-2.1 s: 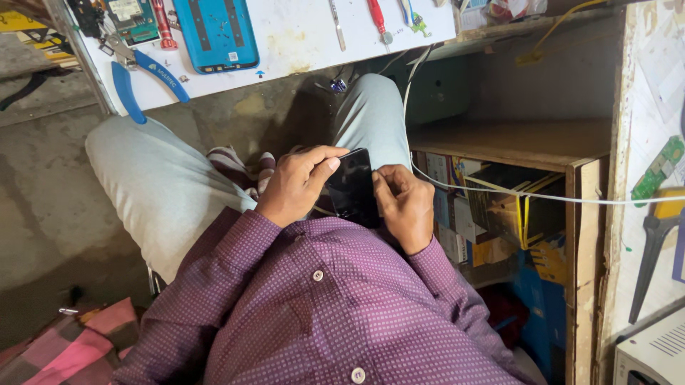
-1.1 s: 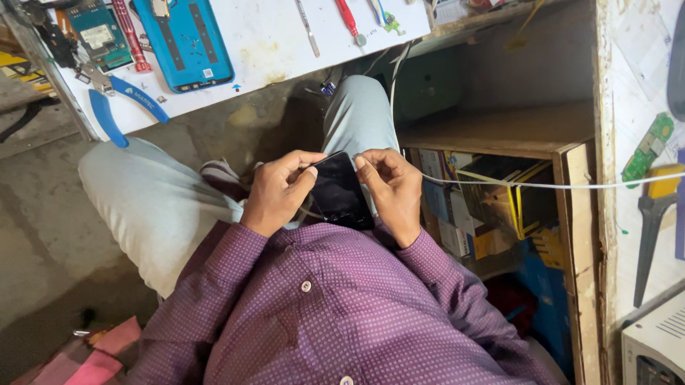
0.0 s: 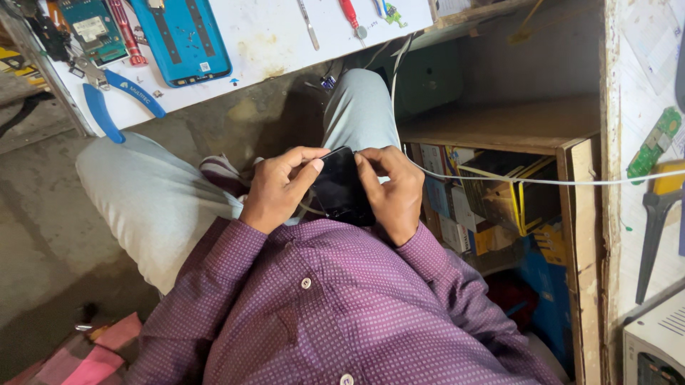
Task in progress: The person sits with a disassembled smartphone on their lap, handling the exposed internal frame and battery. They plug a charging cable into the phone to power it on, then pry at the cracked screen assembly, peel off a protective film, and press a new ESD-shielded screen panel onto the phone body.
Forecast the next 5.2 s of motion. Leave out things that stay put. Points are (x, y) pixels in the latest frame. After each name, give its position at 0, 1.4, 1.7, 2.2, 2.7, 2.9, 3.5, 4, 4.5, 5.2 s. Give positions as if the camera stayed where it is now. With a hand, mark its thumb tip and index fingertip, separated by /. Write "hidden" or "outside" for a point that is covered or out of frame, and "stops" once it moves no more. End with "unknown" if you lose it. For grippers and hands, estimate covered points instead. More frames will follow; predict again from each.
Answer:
black smartphone with cracked screen: (340, 187) (339, 189) (338, 190) (335, 188) (337, 189) (337, 190) (334, 189) (342, 165) (340, 172) (334, 171)
left hand: (317, 163)/(324, 151) (315, 164)/(322, 153) (313, 164)/(320, 153) (310, 164)/(318, 153) (312, 164)/(319, 153) (313, 165)/(320, 155) (306, 160)/(315, 154) (308, 130)/(320, 126) (333, 149)/(321, 124) (329, 156)/(324, 125)
right hand: (359, 159)/(363, 156) (371, 201)/(371, 204) (369, 195)/(369, 198) (363, 185)/(363, 187) (364, 186)/(364, 190) (366, 199)/(367, 203) (367, 212)/(368, 213) (373, 189)/(378, 185) (364, 204)/(366, 196) (353, 213)/(359, 205)

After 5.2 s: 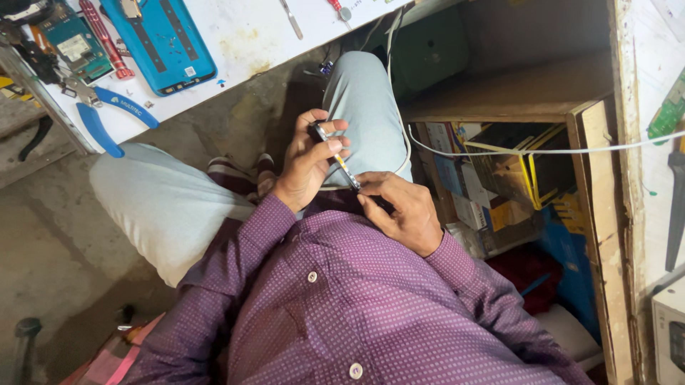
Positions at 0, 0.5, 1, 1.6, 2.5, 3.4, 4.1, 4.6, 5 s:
black smartphone with cracked screen: (339, 159) (341, 160) (336, 164) (336, 165) (339, 163) (340, 161) (343, 166) (345, 172) (343, 174)
left hand: (333, 145)/(325, 113) (328, 142)/(317, 113) (342, 178)/(323, 119) (342, 181)/(323, 118) (346, 177)/(323, 121) (341, 125)/(316, 120) (343, 120)/(318, 134) (342, 130)/(320, 141) (341, 130)/(320, 143)
right hand: (361, 200)/(367, 192) (363, 196)/(366, 189) (365, 200)/(364, 193) (364, 202)/(363, 194) (368, 198)/(368, 191) (377, 170)/(377, 167) (376, 178)/(379, 175) (377, 187)/(379, 185) (377, 190)/(378, 188)

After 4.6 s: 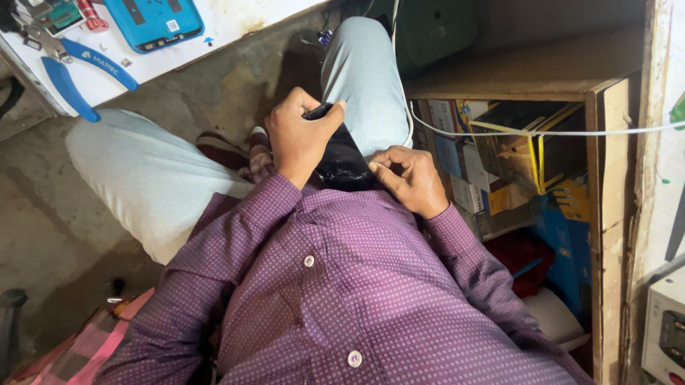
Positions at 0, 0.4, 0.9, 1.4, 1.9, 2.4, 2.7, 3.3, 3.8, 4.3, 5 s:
left hand: (340, 104)/(317, 115) (339, 105)/(316, 117) (332, 101)/(313, 115) (329, 98)/(324, 103) (340, 96)/(332, 101) (345, 94)/(337, 100) (347, 97)/(339, 104) (346, 104)/(337, 111) (340, 106)/(332, 113) stops
right hand: (374, 166)/(376, 164) (374, 170)/(375, 167) (392, 171)/(390, 172) (359, 115)/(358, 113) (362, 107)/(365, 106) (365, 106)/(369, 106) (363, 108)/(370, 104) (368, 119)/(373, 119) (375, 139)/(377, 144) (380, 151)/(381, 156) (383, 164)/(384, 168)

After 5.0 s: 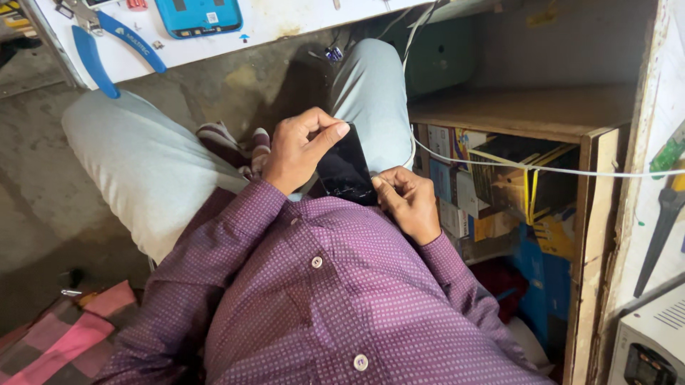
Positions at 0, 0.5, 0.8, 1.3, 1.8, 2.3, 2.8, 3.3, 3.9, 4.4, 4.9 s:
black smartphone with cracked screen: (346, 165) (342, 163) (340, 161) (337, 162) (332, 168) (339, 167) (349, 166) (346, 166) (340, 165) (332, 163) (329, 166)
small metal razor blade: hidden hidden hidden hidden hidden hidden hidden hidden (353, 163) (352, 178) (352, 185)
left hand: (343, 128)/(338, 129) (340, 127)/(335, 129) (337, 127)/(332, 128) (328, 128)/(327, 124) (319, 141)/(319, 124) (334, 155)/(323, 124) (341, 164)/(337, 117) (345, 174)/(335, 114) (350, 167)/(326, 121) (339, 163)/(320, 121) (332, 159)/(310, 125)
right hand: (377, 181)/(378, 185) (371, 162)/(372, 167) (368, 157)/(369, 163) (367, 164)/(368, 162) (356, 171)/(354, 172) (355, 172)/(355, 168) (360, 169)/(360, 165) (357, 170)/(357, 166) (360, 167)/(356, 168) (365, 179)/(360, 179) (363, 189)/(362, 186)

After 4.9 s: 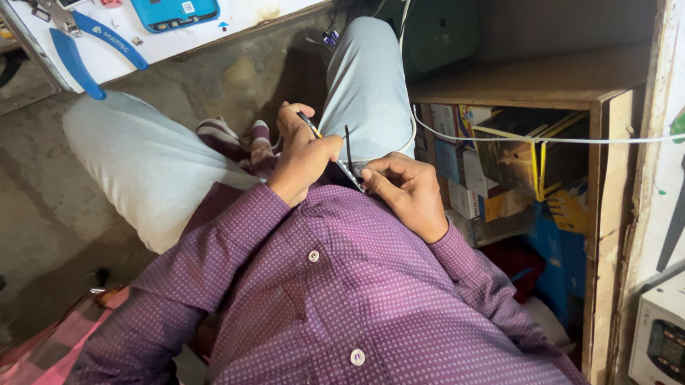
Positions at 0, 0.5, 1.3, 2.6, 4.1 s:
black smartphone with cracked screen: (332, 154) (327, 155) (332, 152) (359, 162) (333, 152)
small metal razor blade: (359, 172) (352, 173) (307, 35) outside outside
left hand: (335, 147)/(311, 114) (331, 150)/(311, 114) (335, 148)/(316, 116) (362, 135)/(346, 107) (337, 146)/(314, 109)
right hand: (367, 175)/(366, 172) (362, 175)/(360, 172) (320, 40)/(327, 31) outside (396, 160)/(394, 144)

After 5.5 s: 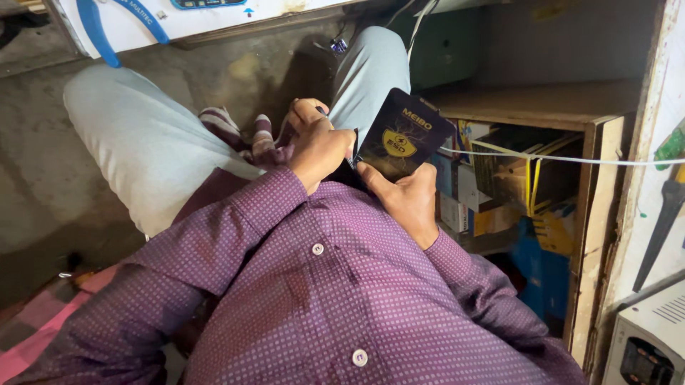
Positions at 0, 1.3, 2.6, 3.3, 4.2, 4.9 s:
black smartphone with cracked screen: (345, 155) (369, 142) (348, 109) (350, 116) (350, 117) (361, 131)
black and yellow MEIBO ESD sheet: (404, 137) (441, 140) (432, 126) (429, 137) (428, 137) (381, 219)
left hand: (348, 142)/(319, 110) (378, 135)/(350, 95) (359, 128)/(332, 74) (360, 132)/(332, 81) (363, 123)/(333, 84) (367, 131)/(340, 103)
right hand: (362, 167)/(369, 161) (385, 160)/(388, 161) (382, 125)/(381, 123) (381, 132)/(383, 129) (380, 133)/(384, 129) (386, 182)/(393, 168)

